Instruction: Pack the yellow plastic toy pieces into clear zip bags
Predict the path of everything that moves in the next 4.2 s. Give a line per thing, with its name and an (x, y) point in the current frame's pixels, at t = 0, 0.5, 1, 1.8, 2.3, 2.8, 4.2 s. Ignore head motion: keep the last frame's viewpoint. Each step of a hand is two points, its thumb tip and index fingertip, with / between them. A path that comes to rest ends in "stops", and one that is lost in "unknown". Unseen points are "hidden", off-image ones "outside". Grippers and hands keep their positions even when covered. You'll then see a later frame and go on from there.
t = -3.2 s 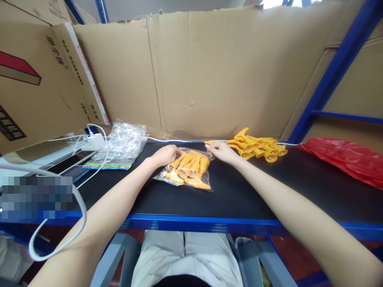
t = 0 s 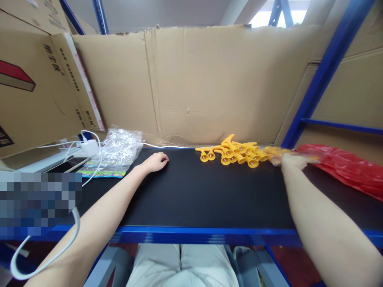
clear zip bag packed full of yellow toys: (290, 156) (283, 156) (289, 158) (282, 158) stops
clear zip bag with colorful header: (114, 153) (114, 153) (114, 153) (114, 153) (116, 150) (117, 149) (169, 158)
left hand: (166, 161)/(169, 162) (166, 161)/(169, 162) (167, 161)/(169, 162) (143, 158)/(134, 143) (138, 156)/(133, 141) (138, 152)/(137, 135) (179, 162)/(179, 158)
right hand: (288, 157)/(316, 163) (280, 152)/(313, 147) (268, 154)/(276, 155) (228, 137)/(226, 129) (204, 161)/(203, 160) (204, 161)/(202, 159) (194, 162)/(189, 155)

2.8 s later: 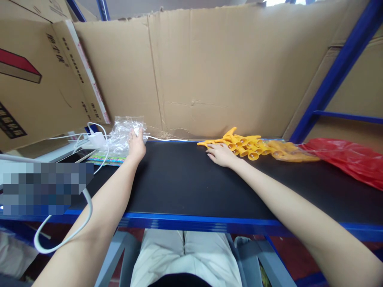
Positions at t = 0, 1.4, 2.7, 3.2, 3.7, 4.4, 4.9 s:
clear zip bag with colorful header: (123, 141) (174, 150) (173, 149) (172, 148) (172, 149) (182, 153) (186, 153)
yellow plastic toy horn: (206, 145) hidden (207, 147) (209, 142) (206, 151) (194, 155) (193, 158)
left hand: (143, 145)/(142, 128) (183, 155)/(183, 151) (177, 153)/(177, 149) (175, 155)/(175, 149) (174, 156)/(176, 149) (183, 148)/(185, 143) (171, 141)/(176, 143)
right hand: (208, 154)/(206, 153) (198, 155)/(194, 148) (214, 152)/(213, 148) (214, 143)/(218, 143) (212, 154)/(211, 150) (201, 158)/(199, 153) (204, 165)/(204, 160)

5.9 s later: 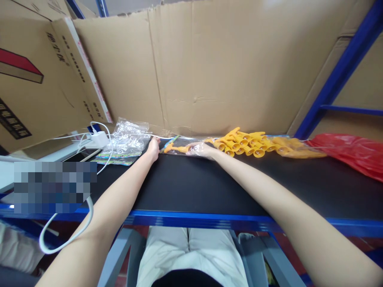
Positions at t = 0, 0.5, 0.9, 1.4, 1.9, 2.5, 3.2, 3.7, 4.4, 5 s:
clear zip bag with colorful header: (186, 147) (190, 148) (188, 150) (185, 148) (185, 148) (184, 148) (182, 148) (181, 148) (188, 152) (193, 153)
yellow plastic toy horn: (178, 148) (178, 153) (179, 153) (176, 153) (176, 152) (175, 152) (173, 152) (172, 152) (178, 156) (184, 157)
yellow plastic toy horn: hidden hidden (225, 150) (217, 146) (214, 144) (210, 131) (209, 147) (211, 146) (199, 146) (192, 150)
left hand: (155, 135)/(161, 138) (170, 136)/(176, 138) (177, 147)/(179, 147) (173, 146)/(175, 147) (173, 146)/(175, 148) (172, 146)/(174, 148) (170, 146)/(172, 147) (168, 145)/(169, 142) (177, 148)/(178, 143) (183, 143)/(186, 140)
right hand: (186, 154)/(186, 151) (187, 158)/(182, 153) (201, 151)/(196, 150) (221, 145)/(226, 147) (216, 150)/(219, 147) (218, 133)/(217, 129) (219, 149)/(215, 144) (221, 146)/(218, 141) (207, 149)/(207, 146) (201, 156)/(199, 150)

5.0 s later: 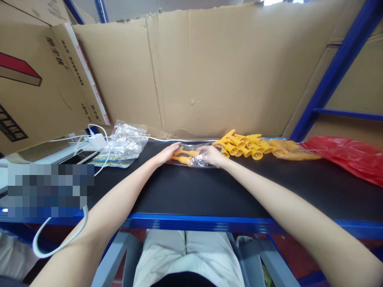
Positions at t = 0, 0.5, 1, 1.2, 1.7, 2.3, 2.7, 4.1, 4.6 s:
clear zip bag with colorful header: (190, 155) (192, 155) (191, 154) (187, 152) (178, 150) (175, 150) (175, 150) (175, 151) (184, 157)
yellow plastic toy horn: (181, 159) (183, 159) (184, 159) (179, 158) (170, 157) (167, 156) (167, 155) (168, 156) (177, 160)
yellow plastic toy horn: (189, 152) (188, 150) (187, 149) (182, 149) (174, 148) (171, 147) (172, 147) (172, 148) (182, 150)
yellow plastic toy horn: (223, 150) (223, 150) (220, 147) (219, 146) (216, 145) (215, 145) (216, 151) (199, 149) (198, 151)
left hand: (180, 145)/(183, 142) (182, 145)/(187, 146) (180, 154)/(185, 150) (172, 152)/(178, 149) (167, 149)/(170, 148) (165, 147)/(167, 147) (165, 147)/(168, 148) (165, 148)/(167, 147) (176, 151)/(178, 149)
right hand: (198, 158)/(196, 152) (196, 152)/(197, 150) (202, 138)/(198, 134) (205, 136)/(202, 131) (216, 151)/(218, 149) (211, 152)/(216, 149) (212, 150)/(216, 149) (206, 150)/(204, 150) (207, 152)/(204, 152)

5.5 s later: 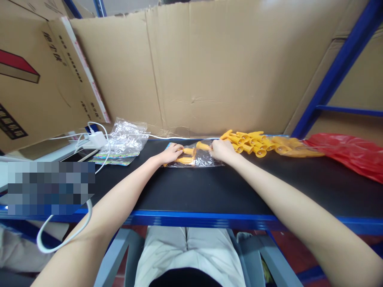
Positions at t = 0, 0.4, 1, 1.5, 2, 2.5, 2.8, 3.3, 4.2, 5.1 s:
clear zip bag with colorful header: (191, 155) (191, 155) (190, 153) (192, 154) (190, 154) (188, 153) (186, 153) (186, 152) (181, 150) (172, 148)
yellow plastic toy horn: (188, 151) (188, 152) (187, 151) (188, 151) (189, 151) (187, 148) (186, 148) (184, 147) (181, 147) (171, 145)
yellow plastic toy horn: (204, 147) (199, 150) (195, 147) (199, 150) (198, 149) (197, 147) (195, 146) (195, 147) (188, 146) (179, 144)
yellow plastic toy horn: hidden hidden hidden hidden hidden (223, 146) (223, 146) (223, 146) (215, 146) (218, 153)
left hand: (182, 151)/(185, 150) (184, 151)/(187, 151) (181, 147)/(177, 141) (180, 146)/(178, 143) (184, 151)/(183, 154) stops
right hand: (211, 150)/(212, 149) (202, 153)/(208, 156) (204, 151)/(207, 146) (203, 152)/(202, 147) (198, 153)/(198, 153) (197, 156)/(192, 155) (198, 155)/(192, 151) (196, 158)/(190, 156) (212, 143)/(207, 143) (219, 150)/(213, 148)

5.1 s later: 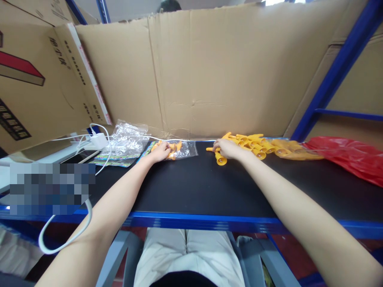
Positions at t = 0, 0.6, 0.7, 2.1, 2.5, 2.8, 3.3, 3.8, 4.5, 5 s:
clear zip bag with colorful header: (172, 150) (174, 150) (175, 150) (187, 153) (189, 154) (189, 154) (189, 154) (187, 153) (183, 151) (183, 151)
yellow plastic toy horn: (218, 155) (208, 146) (207, 146) (198, 154) (195, 156) (191, 157) (189, 157) (185, 157) (182, 155) (181, 155)
yellow plastic toy horn: hidden hidden hidden (231, 148) (231, 148) (231, 148) (231, 148) (231, 148) (225, 145) (218, 147)
left hand: (170, 149)/(170, 150) (171, 150)/(171, 150) (172, 150)/(172, 150) (177, 142)/(179, 146) unknown
right hand: (219, 152)/(213, 150) (214, 149)/(215, 148) (214, 148)/(214, 147) (202, 156)/(201, 155) (201, 156)/(201, 155) (202, 156)/(201, 154) (205, 153)/(204, 154) (202, 155)/(201, 158) (229, 149)/(229, 147) (224, 154)/(221, 150)

